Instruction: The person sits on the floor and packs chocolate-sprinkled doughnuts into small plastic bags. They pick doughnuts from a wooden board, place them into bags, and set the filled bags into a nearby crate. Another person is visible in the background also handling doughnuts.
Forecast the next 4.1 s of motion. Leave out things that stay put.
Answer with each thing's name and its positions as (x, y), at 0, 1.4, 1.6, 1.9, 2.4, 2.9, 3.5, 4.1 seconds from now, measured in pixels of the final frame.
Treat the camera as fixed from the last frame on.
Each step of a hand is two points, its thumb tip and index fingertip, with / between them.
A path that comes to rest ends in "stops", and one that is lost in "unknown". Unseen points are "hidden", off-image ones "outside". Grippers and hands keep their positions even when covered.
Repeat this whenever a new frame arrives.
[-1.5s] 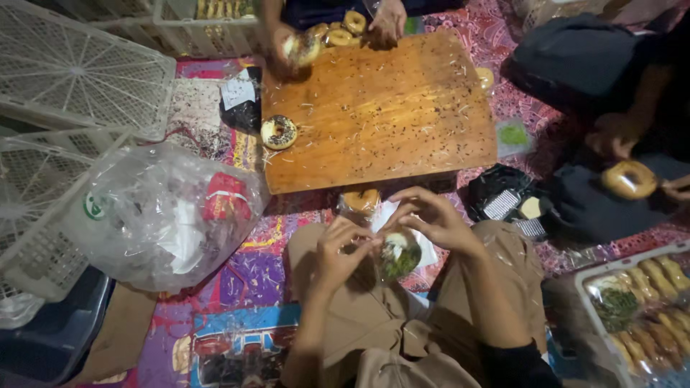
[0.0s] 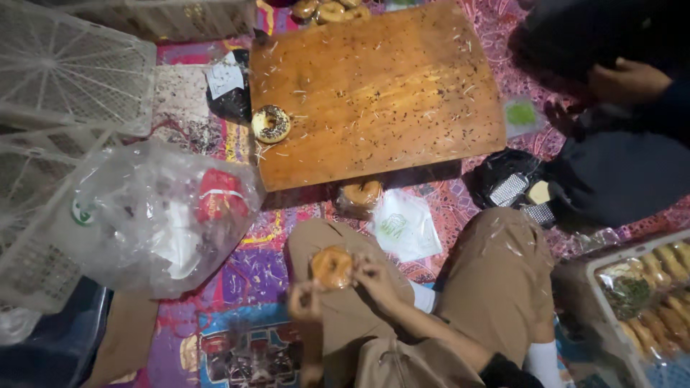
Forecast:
chocolate-sprinkled doughnut with white icing: (271, 124) (268, 116) (316, 128) (319, 133) (348, 218) (369, 244) (350, 219) (412, 249)
bagged sprinkled doughnut: (332, 267) (327, 190) stops
small clear plastic bag with green logo: hidden (264, 231) (243, 243) (270, 242) (320, 212) (330, 212) (339, 210) (407, 245)
left hand: (310, 280)/(305, 283) (223, 219)/(229, 204) (214, 234)/(219, 218) (239, 235)/(248, 220) (282, 213)/(295, 198) (314, 221)/(318, 193) (377, 254)/(360, 199) (423, 266)/(418, 260)
right hand: (350, 274)/(355, 280) (268, 133)/(277, 95) (330, 140)/(334, 94) (303, 157)/(349, 112) (344, 240)/(381, 177) (376, 269)/(407, 205) (408, 268)/(437, 208) (457, 255)/(443, 241)

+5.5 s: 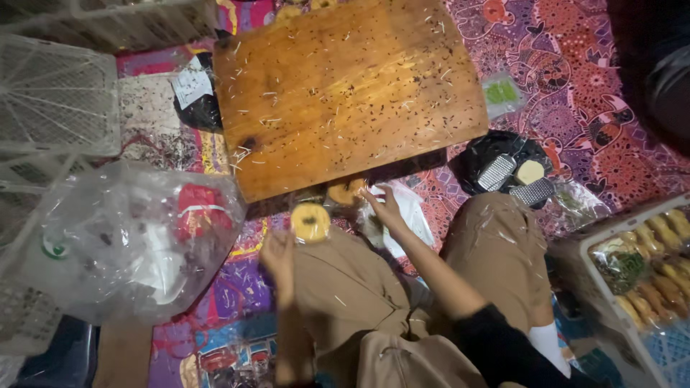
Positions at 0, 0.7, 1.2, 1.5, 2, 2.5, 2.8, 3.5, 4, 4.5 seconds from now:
chocolate-sprinkled doughnut with white icing: (310, 222) (310, 222) (310, 222) (310, 222) (310, 222) (310, 222) (310, 222) (310, 222) (310, 222) (322, 212)
stack of bagged doughnuts: (346, 193) (346, 194) (359, 202) (468, 241) (542, 315) (535, 321) (578, 318) (669, 349) stops
small clear plastic bag with green logo: (310, 222) (310, 222) (310, 222) (310, 222) (310, 222) (310, 222) (310, 222) (310, 222) (310, 222) (322, 212)
left hand: (292, 232)/(285, 233) (337, 177)/(332, 168) (351, 193)/(330, 184) (473, 272)/(448, 213) (533, 359)/(545, 266) (551, 379)/(564, 283) (586, 366)/(680, 366) (503, 223)/(496, 200) (316, 234)/(307, 223) (312, 204)/(292, 189)
right hand: (363, 190)/(375, 183) (342, 175)/(344, 167) (363, 197)/(358, 189) (475, 269)/(476, 229) (536, 361)/(648, 319) (533, 360)/(597, 308) (584, 360)/(631, 310) (669, 359)/outside (623, 255)/(627, 241) (323, 220)/(332, 203)

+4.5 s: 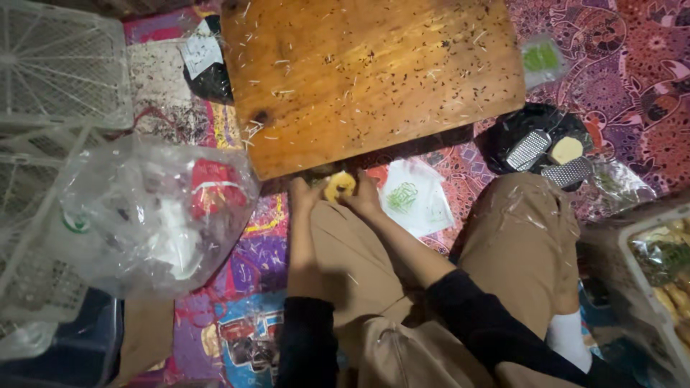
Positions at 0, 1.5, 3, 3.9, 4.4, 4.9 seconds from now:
chocolate-sprinkled doughnut with white icing: (339, 186) (486, 248) (484, 244) (503, 245) (519, 242) (549, 288)
bagged sprinkled doughnut: (321, 180) (488, 251) (484, 245) (500, 245) (519, 241) (554, 306)
small clear plastic bag with green logo: (339, 186) (486, 248) (484, 244) (503, 245) (519, 242) (549, 288)
left hand: (329, 180)/(308, 164) (505, 262)/(498, 236) (496, 252)/(490, 232) (512, 250)/(504, 230) (528, 250)/(518, 227) (542, 328)/(557, 269)
right hand: (340, 196)/(349, 179) (684, 243)/outside outside/(683, 248) outside/(636, 231) outside/(651, 245) (552, 325)/(589, 282)

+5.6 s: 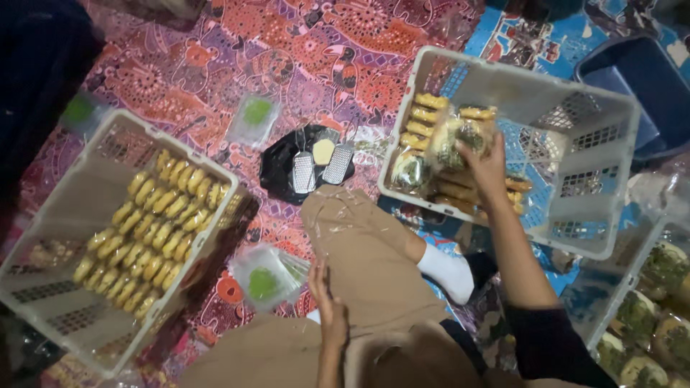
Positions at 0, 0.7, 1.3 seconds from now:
chocolate-sprinkled doughnut with white icing: (461, 140) (433, 130) (433, 130)
bagged sprinkled doughnut: (458, 144) (433, 130) (433, 130)
small clear plastic bag with green logo: (461, 140) (433, 130) (433, 130)
left hand: (340, 289)/(322, 263) (358, 216)/(347, 191) (392, 337)/(393, 323)
right hand: (460, 148)/(479, 130) (511, 162)/(508, 147) (391, 220)/(384, 209)

